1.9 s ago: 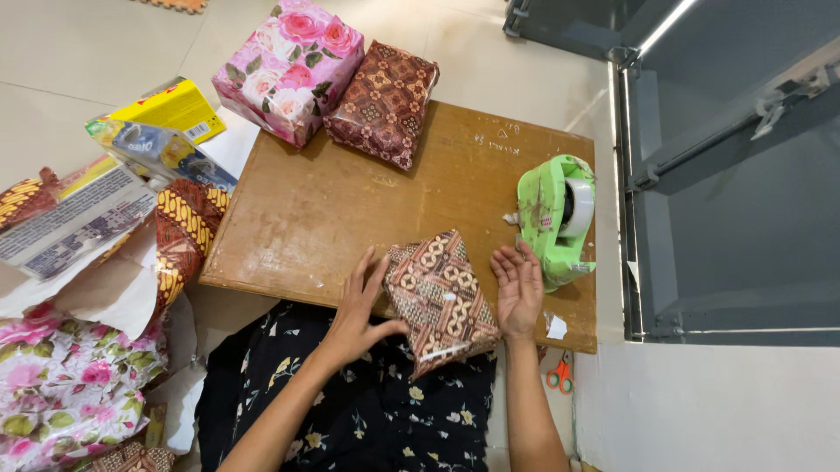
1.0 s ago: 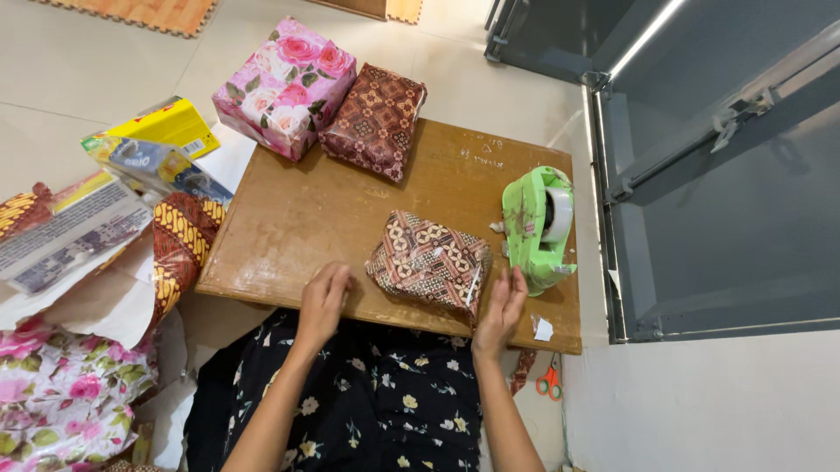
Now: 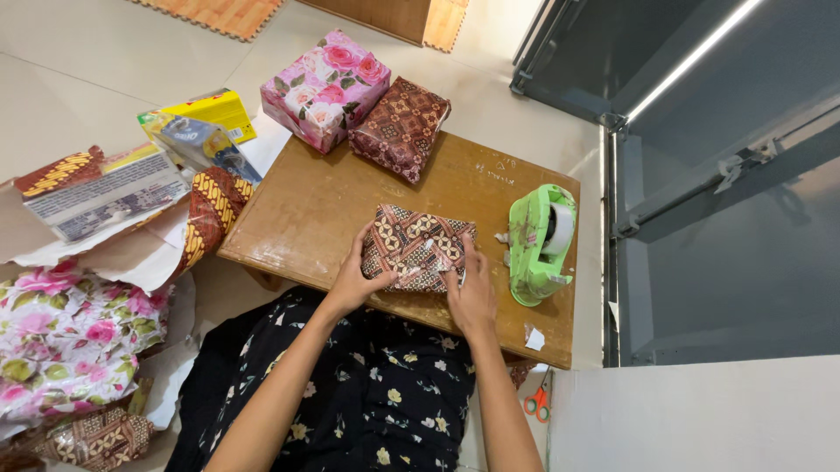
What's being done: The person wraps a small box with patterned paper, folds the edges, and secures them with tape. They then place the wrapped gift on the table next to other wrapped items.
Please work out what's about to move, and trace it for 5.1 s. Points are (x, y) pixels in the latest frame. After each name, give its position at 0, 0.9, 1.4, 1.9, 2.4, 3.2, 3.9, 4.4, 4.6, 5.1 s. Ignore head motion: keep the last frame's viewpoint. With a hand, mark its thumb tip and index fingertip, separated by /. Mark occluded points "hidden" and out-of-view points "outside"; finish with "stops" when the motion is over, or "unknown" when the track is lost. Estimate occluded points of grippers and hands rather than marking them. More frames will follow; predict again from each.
brown and cream batik-wrapped box: (420, 249) (415, 242) (418, 231) (439, 107) (413, 99) (403, 97) stops
blue Oreo box: (199, 144) (199, 144) (199, 144) (199, 144) (199, 144) (199, 144) (199, 144) (199, 144) (199, 144) (165, 184)
red and yellow snack carton with grey printed side: (105, 194) (105, 194) (105, 194) (105, 194) (105, 194) (105, 194) (105, 194) (105, 194) (105, 194) (53, 208)
torn brown and yellow batik paper sheet: (46, 226) (46, 226) (46, 226) (46, 226) (46, 226) (46, 226) (46, 226) (46, 226) (46, 226) outside
pink rose wrapping paper sheet: (266, 142) (266, 142) (266, 142) (266, 142) (266, 142) (266, 142) (266, 142) (266, 142) (266, 142) (241, 140)
left hand: (397, 276)/(373, 220) (361, 240)/(347, 221) (389, 258)/(357, 222) (341, 129)/(316, 107) (280, 101)/(281, 99) (280, 102)/(259, 96) (351, 180)/(308, 147) (312, 267)/(314, 236) (233, 253)/(190, 208) (217, 235)/(208, 231)
right hand: (451, 272)/(470, 238) (478, 297)/(481, 275) (467, 267)/(471, 244) (430, 132)/(471, 118) (436, 132)/(448, 121) (467, 144)/(474, 136) (416, 191)/(430, 169) (416, 226)/(425, 209) (414, 235)/(423, 215) (411, 239)/(420, 220)

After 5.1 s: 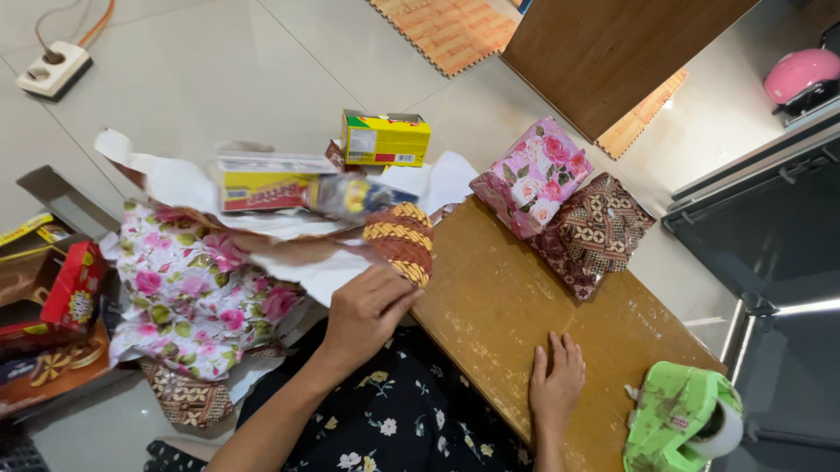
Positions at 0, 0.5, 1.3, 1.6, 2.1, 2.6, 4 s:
blue Oreo box: (357, 197) (310, 138) (312, 274) (363, 253) (416, 231) (440, 239) (334, 199)
red and yellow snack carton with grey printed side: (269, 181) (264, 175) (254, 162) stops
brown and yellow batik paper sheet with white back: (374, 252) (278, 187) (408, 344) (419, 367) (419, 371) (437, 364) (413, 295)
torn brown and yellow batik paper sheet: (197, 197) (299, 223) (211, 230) (225, 230) (244, 246) (261, 235) (213, 209)
pink rose wrapping paper sheet: (433, 184) (403, 175) (440, 209) (455, 198) (461, 169) (485, 154) (460, 194)
left hand: (410, 290)/(404, 282) (223, 147)/(224, 151) (434, 466)/(440, 434) (420, 374)/(429, 353) (412, 335)/(389, 287) (432, 306)/(434, 265) (324, 250)/(314, 241)
right hand: (540, 350)/(556, 334) (542, 354)/(556, 339) (417, 370)/(461, 300) (461, 351)/(467, 306) (470, 348)/(477, 322) (488, 340)/(539, 291) (385, 262)/(374, 241)

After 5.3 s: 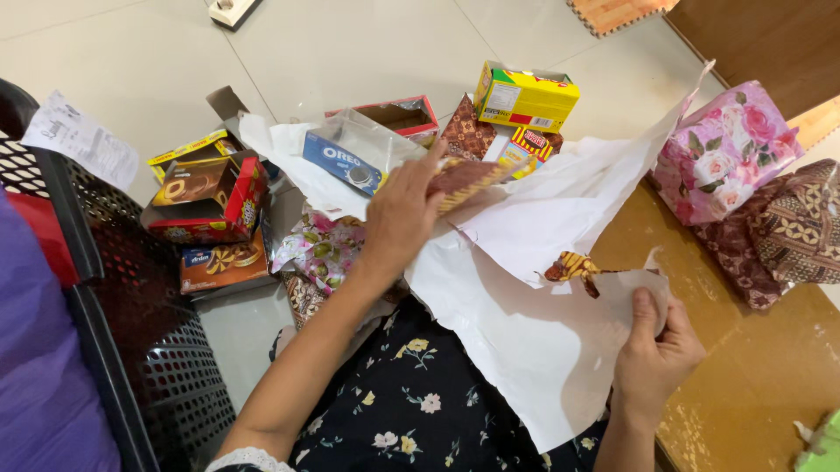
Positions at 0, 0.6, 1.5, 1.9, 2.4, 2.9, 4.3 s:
brown and yellow batik paper sheet with white back: (538, 334) (558, 347) (554, 287) (498, 300) (440, 302) (436, 243) (460, 257)
torn brown and yellow batik paper sheet: (335, 184) (413, 209) (366, 174) (311, 176) (301, 178) (249, 145) (285, 199)
pink rose wrapping paper sheet: (564, 197) (624, 174) (602, 55) (606, 126) (540, 104) outside (292, 108)
left hand: (449, 203)/(442, 166) (527, 250)/(523, 240) (400, 47)/(384, 53) (501, 64)/(477, 62) (336, 43)/(322, 41) outside (383, 176)/(383, 170)
right hand: (643, 288)/(635, 295) (662, 298)/(654, 312) (711, 289)/(719, 285) (564, 202)/(614, 183) (511, 208)/(525, 191) (517, 210)/(520, 204) (536, 216)/(538, 205)

